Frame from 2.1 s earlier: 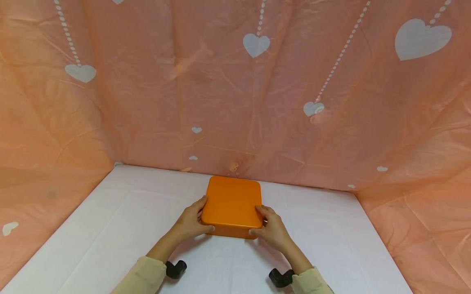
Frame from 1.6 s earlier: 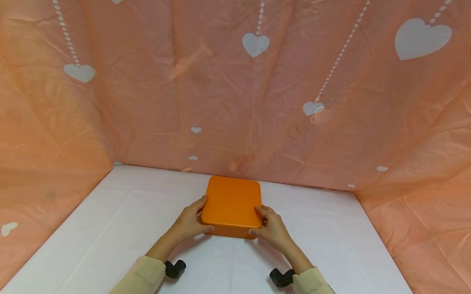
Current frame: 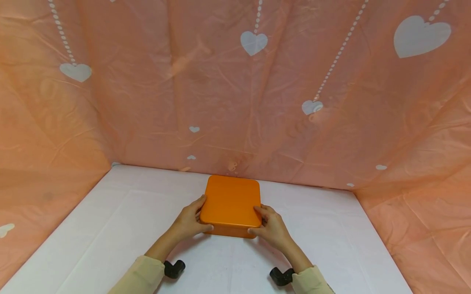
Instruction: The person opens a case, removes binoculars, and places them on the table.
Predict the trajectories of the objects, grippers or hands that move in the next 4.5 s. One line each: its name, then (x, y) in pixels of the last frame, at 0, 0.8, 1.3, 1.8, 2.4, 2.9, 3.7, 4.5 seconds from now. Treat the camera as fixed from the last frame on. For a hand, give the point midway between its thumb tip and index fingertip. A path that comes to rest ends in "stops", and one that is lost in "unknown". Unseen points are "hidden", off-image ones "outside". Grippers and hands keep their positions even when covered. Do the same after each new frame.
right hand: (248, 218) (248, 217) (249, 217) (249, 216) (249, 214) (250, 214) (250, 210) (246, 207)

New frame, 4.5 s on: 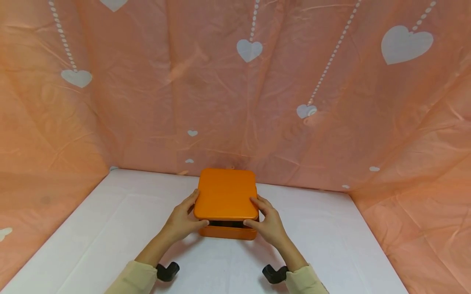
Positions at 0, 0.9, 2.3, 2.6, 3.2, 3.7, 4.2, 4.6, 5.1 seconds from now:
orange square case lid: (227, 194) (221, 190) (206, 190) (201, 192) (192, 194) (187, 196) (180, 199) (176, 200) (170, 203)
right hand: (244, 209) (238, 205) (224, 204) (219, 205) (211, 206) (206, 209) (201, 211) (196, 213) (192, 217)

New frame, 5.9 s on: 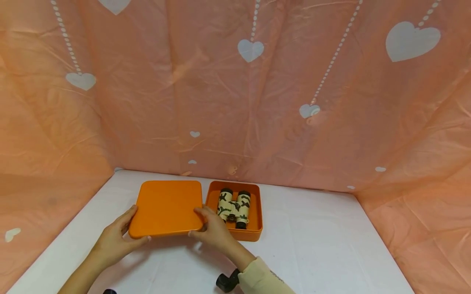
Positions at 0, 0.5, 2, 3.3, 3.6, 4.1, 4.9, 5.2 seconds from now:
orange square case lid: (167, 208) (164, 213) (159, 225) stops
left hand: (141, 221) (137, 228) (132, 239) (134, 240) (133, 241) (136, 229) (165, 215) (174, 215)
right hand: (188, 222) (185, 226) (179, 239) (178, 240) (177, 240) (175, 238) (194, 231) (203, 229)

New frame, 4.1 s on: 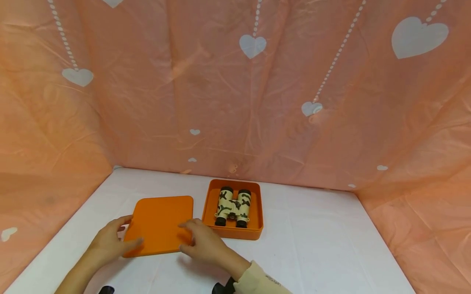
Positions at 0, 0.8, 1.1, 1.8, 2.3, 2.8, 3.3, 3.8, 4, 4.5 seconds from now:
left hand: (136, 228) (165, 214) (174, 214) (191, 212) (198, 212) (205, 212) (208, 212) stops
right hand: (175, 237) (195, 231) (204, 228) (224, 216) (229, 208) stops

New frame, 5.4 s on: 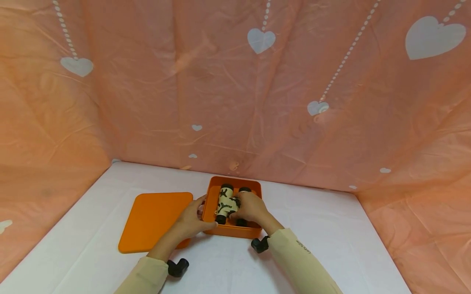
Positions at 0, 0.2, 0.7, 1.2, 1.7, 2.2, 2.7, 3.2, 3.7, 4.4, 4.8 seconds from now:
camouflage binoculars: (233, 204) (233, 204) (233, 202) (235, 199) (238, 196) (242, 195) (250, 193) (259, 191) (269, 192) (283, 197) (289, 201)
right hand: (228, 207) (227, 207) (228, 205) (229, 202) (233, 199) (237, 197) (245, 195) (254, 193) (265, 194) (279, 197) (285, 202)

